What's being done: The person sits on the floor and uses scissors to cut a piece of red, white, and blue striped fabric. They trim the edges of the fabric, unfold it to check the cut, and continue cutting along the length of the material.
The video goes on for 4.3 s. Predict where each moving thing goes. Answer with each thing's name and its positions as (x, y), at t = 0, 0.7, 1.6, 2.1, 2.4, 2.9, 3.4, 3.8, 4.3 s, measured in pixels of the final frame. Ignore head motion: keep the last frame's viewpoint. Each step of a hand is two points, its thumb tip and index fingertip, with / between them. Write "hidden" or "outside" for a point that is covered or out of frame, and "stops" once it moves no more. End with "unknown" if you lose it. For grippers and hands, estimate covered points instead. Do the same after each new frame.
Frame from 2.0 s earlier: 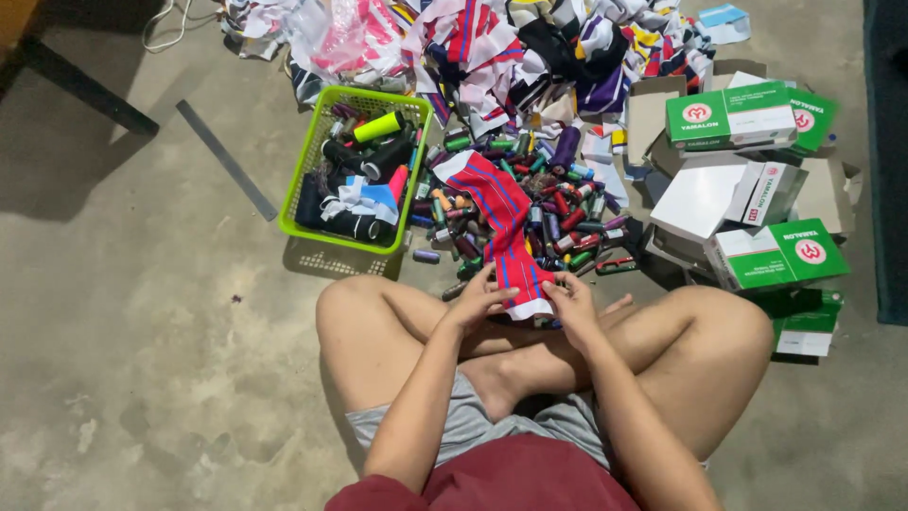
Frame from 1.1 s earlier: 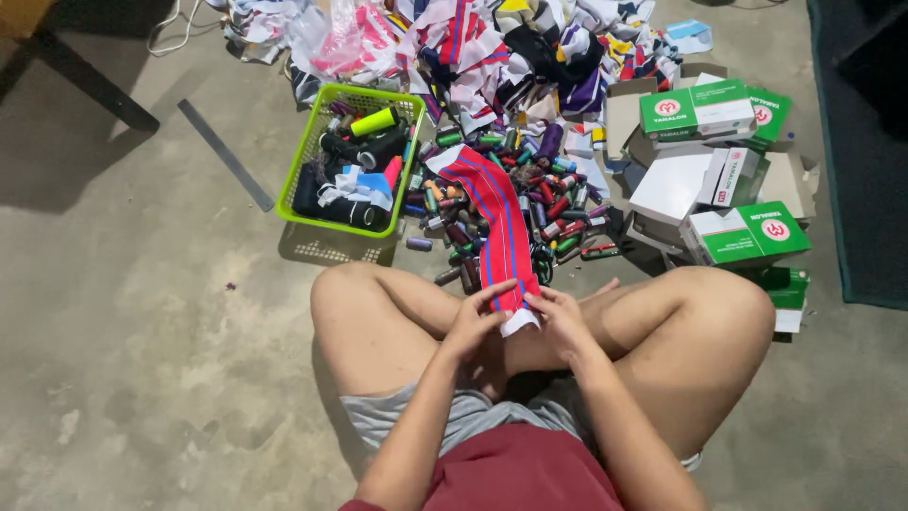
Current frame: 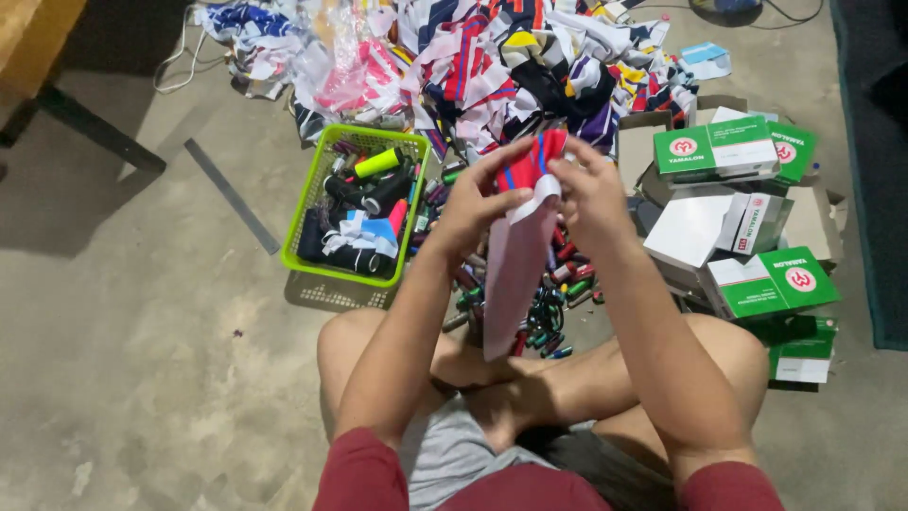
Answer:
red striped fabric strip: (522, 213) (526, 212) (525, 234) (528, 231) (527, 227) (528, 231) (527, 243) stops
black scissors: hidden hidden hidden hidden (558, 310) (558, 329) (553, 379) (548, 389) (556, 379)
left hand: (536, 195)/(531, 135) (524, 317)/(513, 298) (530, 326)/(525, 315) (527, 322)/(517, 312) (520, 317)/(513, 310) (516, 307)/(513, 307) (523, 319)/(527, 301) (532, 314)/(528, 287) (544, 305)/(541, 275)
right hand: (546, 162)/(547, 141) (542, 304)/(551, 286) (537, 319)/(542, 301) (543, 321)/(552, 301) (545, 320)/(561, 302) (546, 316)/(550, 313) (539, 397)/(538, 382) (531, 416)/(535, 381) (544, 405)/(543, 370)

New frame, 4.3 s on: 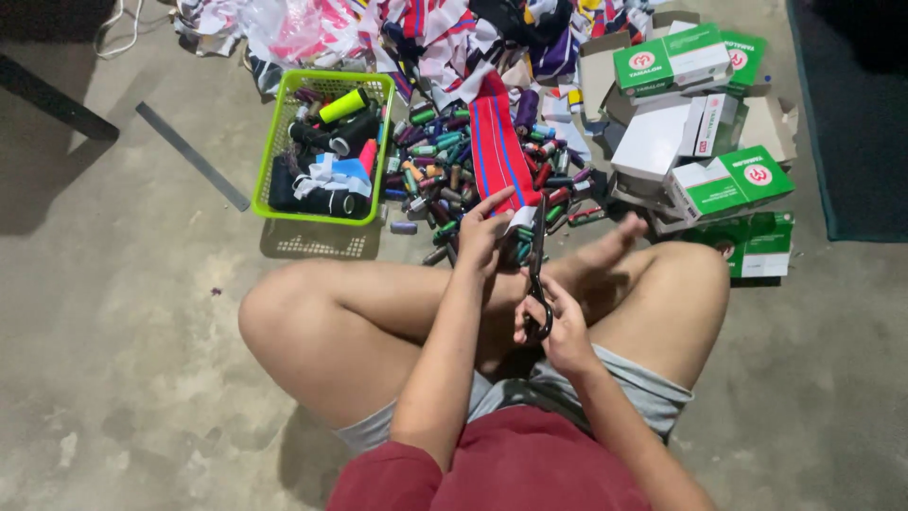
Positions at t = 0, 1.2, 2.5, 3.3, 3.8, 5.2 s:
red striped fabric strip: (495, 150) (499, 110) stops
left hand: (518, 211)/(513, 184) (519, 183)/(520, 157) (521, 182)/(529, 139) (520, 189)/(532, 142) (517, 192)/(535, 143) (515, 198)/(533, 151)

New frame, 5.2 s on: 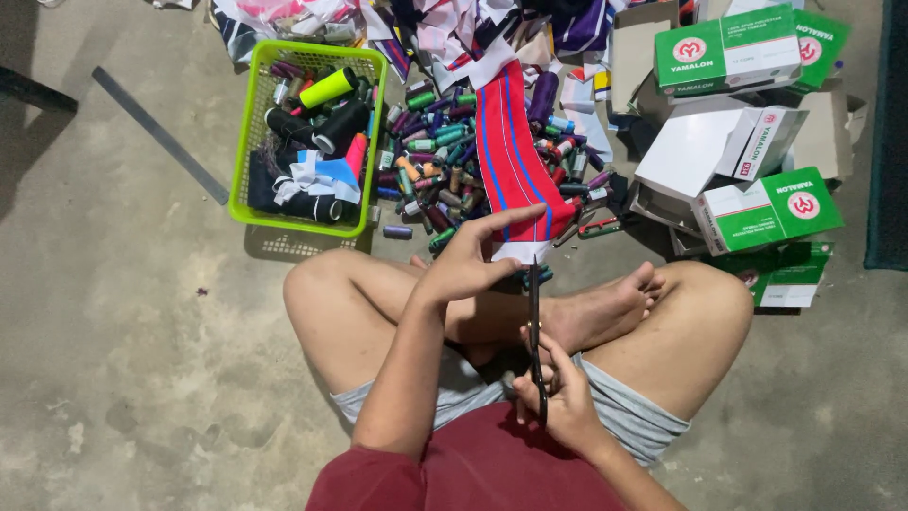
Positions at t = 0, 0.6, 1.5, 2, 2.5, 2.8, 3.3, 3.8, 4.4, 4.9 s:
left hand: (519, 263)/(544, 211) (530, 256)/(542, 211) (529, 260)/(541, 209) (529, 265)/(542, 210) (529, 267)/(545, 213) (533, 269)/(546, 215) (534, 270)/(547, 217) (519, 238)/(526, 209) (521, 252)/(526, 209) (520, 256)/(528, 206)
right hand: (514, 381)/(526, 327) (515, 380)/(525, 325) (517, 379)/(523, 325) (516, 378)/(525, 321) (514, 377)/(525, 322) (513, 375)/(526, 322) (512, 374)/(523, 323) (518, 382)/(525, 331) (531, 385)/(521, 334) (539, 392)/(522, 350)

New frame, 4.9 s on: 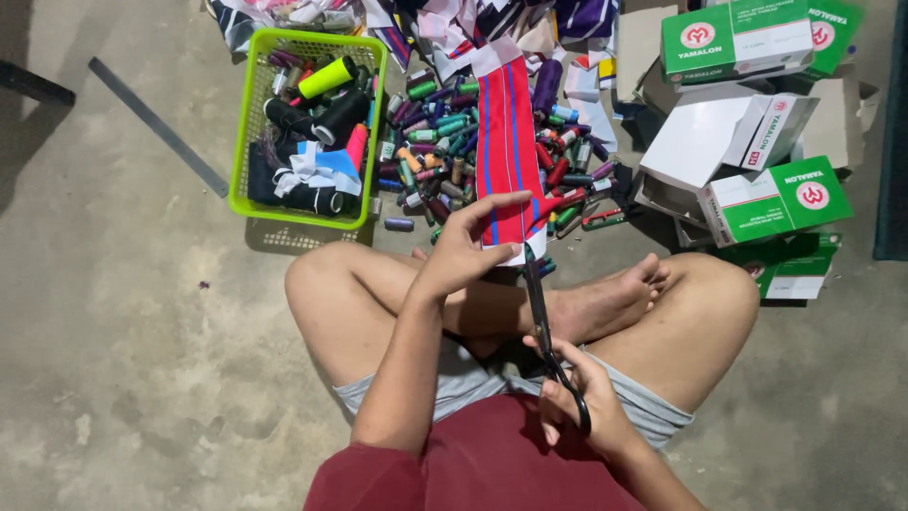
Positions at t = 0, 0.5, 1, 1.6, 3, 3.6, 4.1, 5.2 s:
red striped fabric strip: (506, 150) (504, 148) (507, 153) (511, 155) (517, 174) stops
left hand: (522, 247)/(530, 196) (505, 223)/(519, 200) (517, 239)/(519, 198) (527, 258)/(533, 209) (538, 278)/(547, 215) (540, 279)/(546, 218) (540, 279)/(549, 217) (537, 272)/(540, 215)
right hand: (541, 385)/(524, 342) (531, 370)/(522, 329) (537, 376)/(522, 331) (530, 370)/(525, 322) (520, 369)/(526, 327) (517, 369)/(524, 323) (515, 366)/(526, 325) (515, 375)/(522, 327)

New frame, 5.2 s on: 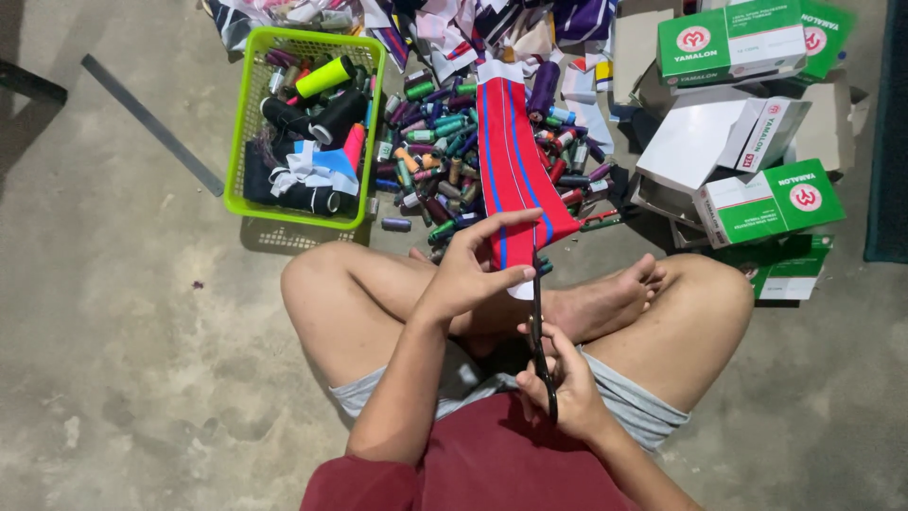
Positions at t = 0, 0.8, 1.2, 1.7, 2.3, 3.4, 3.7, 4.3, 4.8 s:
red striped fabric strip: (512, 173) (517, 189) (519, 192) (518, 192) (517, 193) (501, 181) (503, 181) (499, 189) (503, 195)
black scissors: (536, 326) (543, 329) (543, 330) (542, 327) (542, 328) (534, 324) (552, 318) (540, 261) (539, 267)
left hand: (536, 272)/(540, 216) (544, 297)/(546, 221) (547, 298)/(549, 222) (546, 299)/(548, 223) (544, 300)/(547, 224) (497, 253)/(501, 235) (507, 244)/(516, 221) (509, 265)/(517, 245) (508, 262)/(518, 250)
right hand: (514, 375)/(520, 327) (519, 372)/(525, 327) (516, 371)/(524, 326) (514, 366)/(521, 323) (514, 367)/(523, 324) (517, 347)/(518, 326) (532, 332)/(534, 306) (521, 273)/(538, 239) (517, 282)/(531, 247)

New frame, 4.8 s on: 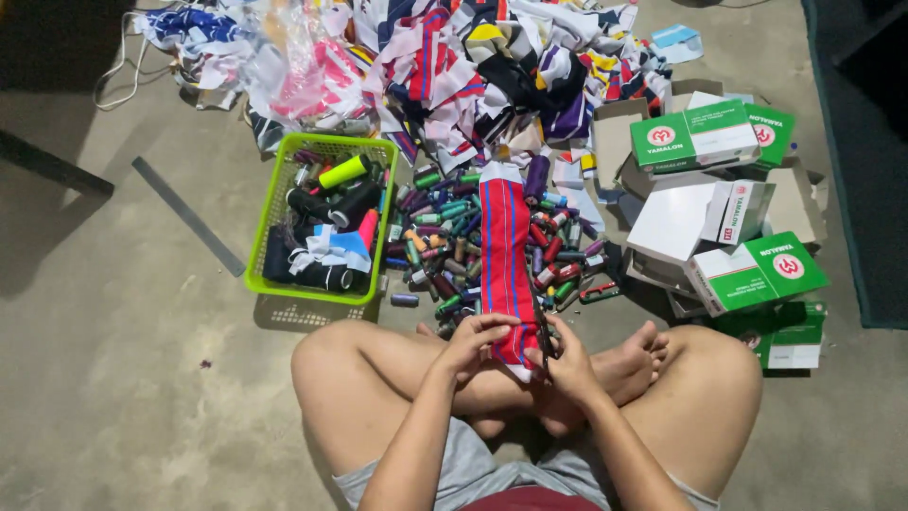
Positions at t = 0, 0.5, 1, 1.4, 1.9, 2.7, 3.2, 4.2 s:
red striped fabric strip: (505, 270) (505, 275) (507, 281) (506, 295) (506, 262) (535, 261) (542, 245) (531, 260)
black scissors: (543, 338) (543, 344) (551, 351) (553, 351) (545, 314) (562, 322) (607, 316) (580, 402)
left hand: (514, 333)/(522, 321) (510, 344)/(513, 327) (505, 352)/(508, 333) (518, 376)/(522, 351) (526, 305)/(521, 303) (525, 342)/(532, 321) (542, 326)/(554, 294) (555, 327)/(561, 275)
right hand: (524, 354)/(535, 319) (521, 360)/(535, 320) (530, 364)/(544, 322) (531, 365)/(542, 331) (524, 323)/(524, 308) (537, 326)/(554, 297) (579, 332)/(617, 296) (584, 464)/(556, 399)

